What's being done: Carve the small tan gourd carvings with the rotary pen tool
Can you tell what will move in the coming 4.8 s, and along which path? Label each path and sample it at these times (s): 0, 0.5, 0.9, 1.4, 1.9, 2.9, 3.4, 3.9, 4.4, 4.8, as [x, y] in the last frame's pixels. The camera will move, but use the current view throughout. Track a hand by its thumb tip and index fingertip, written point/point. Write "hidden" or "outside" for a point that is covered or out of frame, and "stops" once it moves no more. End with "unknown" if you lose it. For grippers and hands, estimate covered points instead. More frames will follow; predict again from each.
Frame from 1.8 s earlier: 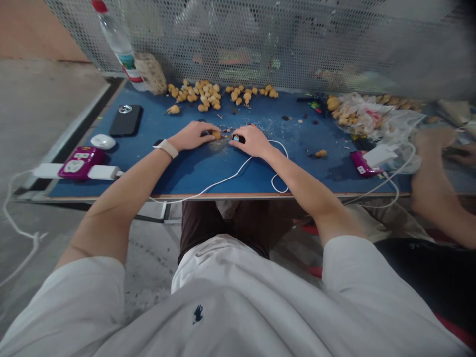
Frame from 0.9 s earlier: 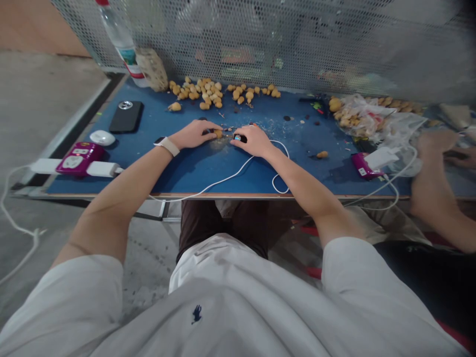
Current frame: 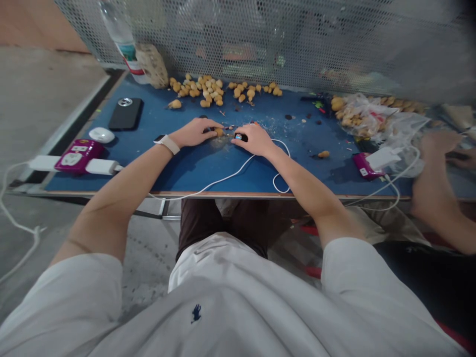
small tan gourd: [219, 132] [219, 132] [219, 132] [219, 131] [219, 131] [219, 131] [219, 131] [214, 123] [214, 127] [214, 128]
black rotary pen tool with white cord: [242, 137] [242, 138] [242, 138] [242, 137] [242, 138] [242, 138] [242, 138] [249, 126] [265, 116] [266, 116]
right hand: [227, 139]/[230, 139] [227, 140]/[231, 139] [227, 140]/[231, 139] [228, 140]/[231, 140] [228, 140]/[231, 140] [227, 140]/[231, 139] [227, 141]/[231, 138] [232, 125]/[238, 132] [262, 100]/[243, 106] [248, 99]/[241, 105]

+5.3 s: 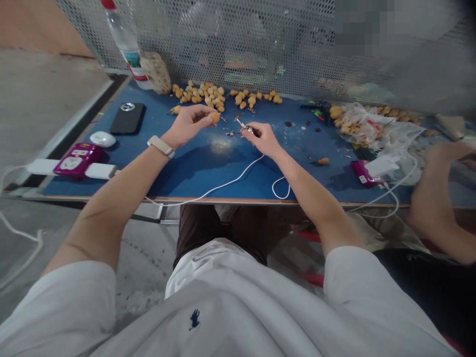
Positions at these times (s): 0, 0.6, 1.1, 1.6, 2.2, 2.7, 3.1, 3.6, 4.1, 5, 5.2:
small tan gourd: [215, 117] [222, 129] [220, 130] [221, 139] [220, 139] stops
black rotary pen tool with white cord: [251, 130] [248, 137] [249, 137] [248, 141] [245, 143] [246, 142] [246, 143] [245, 144] [245, 142] [245, 143] [246, 139]
left hand: [220, 118]/[220, 115] [224, 132]/[225, 125] [221, 133]/[222, 127] [220, 144]/[222, 138] [220, 146]/[221, 139] [221, 148]/[220, 140] stops
right hand: [239, 127]/[240, 135] [230, 136]/[235, 141] [232, 136]/[236, 140] [231, 142]/[234, 144] [230, 145]/[232, 144] [230, 144]/[232, 144] [229, 144]/[232, 144] [228, 145]/[231, 144] [228, 145]/[231, 144] [227, 146]/[231, 144] [229, 141]/[233, 139]

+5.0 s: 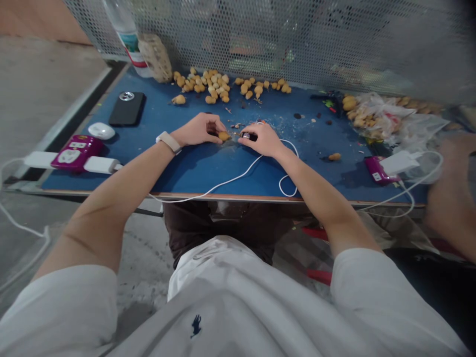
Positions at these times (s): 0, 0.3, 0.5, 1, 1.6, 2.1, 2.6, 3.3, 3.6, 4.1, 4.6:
black rotary pen tool with white cord: [251, 136] [252, 132] [255, 125] [272, 112] [271, 118] [270, 122] [302, 109] [300, 112] [297, 113] [295, 114] [297, 110]
right hand: [232, 139]/[236, 137] [234, 134]/[238, 132] [236, 126]/[244, 124] [253, 129]/[267, 123] [255, 132]/[264, 124] [256, 134]/[270, 126] [275, 102]/[291, 107] [276, 111]/[292, 110] [272, 111]/[290, 110] [272, 112]/[288, 115] [270, 113]/[287, 109]

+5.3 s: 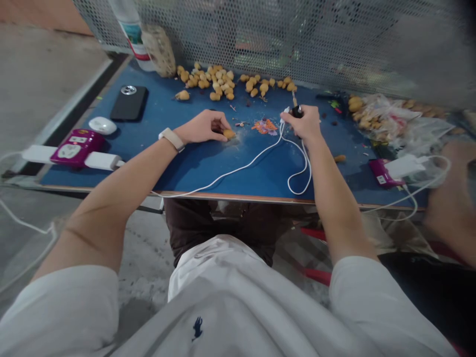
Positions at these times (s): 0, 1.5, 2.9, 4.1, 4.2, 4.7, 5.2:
small tan gourd: [228, 134] [241, 141] [240, 138] [227, 134] stops
black rotary pen tool with white cord: [297, 111] [287, 128] stops
left hand: [230, 143]/[227, 132] [237, 146]/[241, 142] [237, 144]/[240, 138] [225, 137]/[229, 133] stops
right hand: [273, 112]/[285, 115] [242, 144]/[242, 146] [243, 143]/[241, 141] [277, 107]/[281, 115] [276, 107]/[280, 116] [231, 119]/[234, 118] [237, 125]/[240, 125]

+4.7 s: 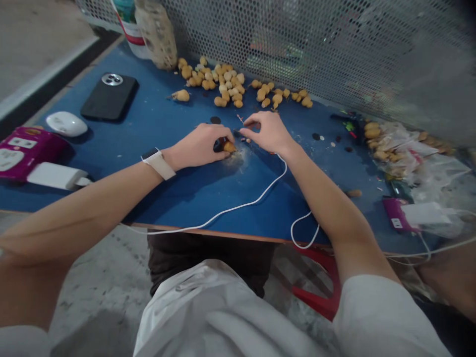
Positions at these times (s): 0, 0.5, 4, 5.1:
right hand: [236, 130]/[240, 129] [242, 138]/[246, 137] [239, 145]/[240, 148] [290, 136]/[291, 136]

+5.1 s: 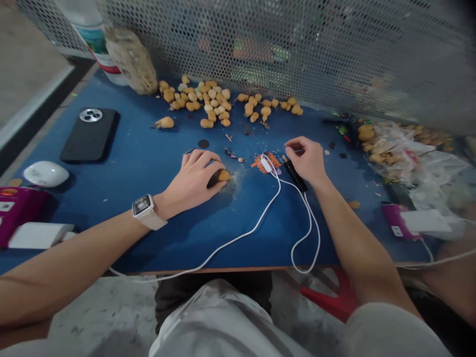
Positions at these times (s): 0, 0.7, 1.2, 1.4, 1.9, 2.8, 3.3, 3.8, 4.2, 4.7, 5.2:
black rotary pen tool with white cord: [295, 176] [295, 176] [295, 176] [295, 176] [295, 176] hidden hidden [297, 179] [291, 154] [282, 175] [258, 184]
right hand: [283, 149]/[284, 148] [275, 144]/[278, 142] [274, 145]/[277, 144] [273, 148]/[275, 146] [271, 145]/[275, 150] [256, 162]/[262, 163] [255, 164]/[263, 163] [275, 167]/[295, 171] [275, 144]/[276, 140] [265, 160]/[261, 159] [250, 173]/[249, 167]

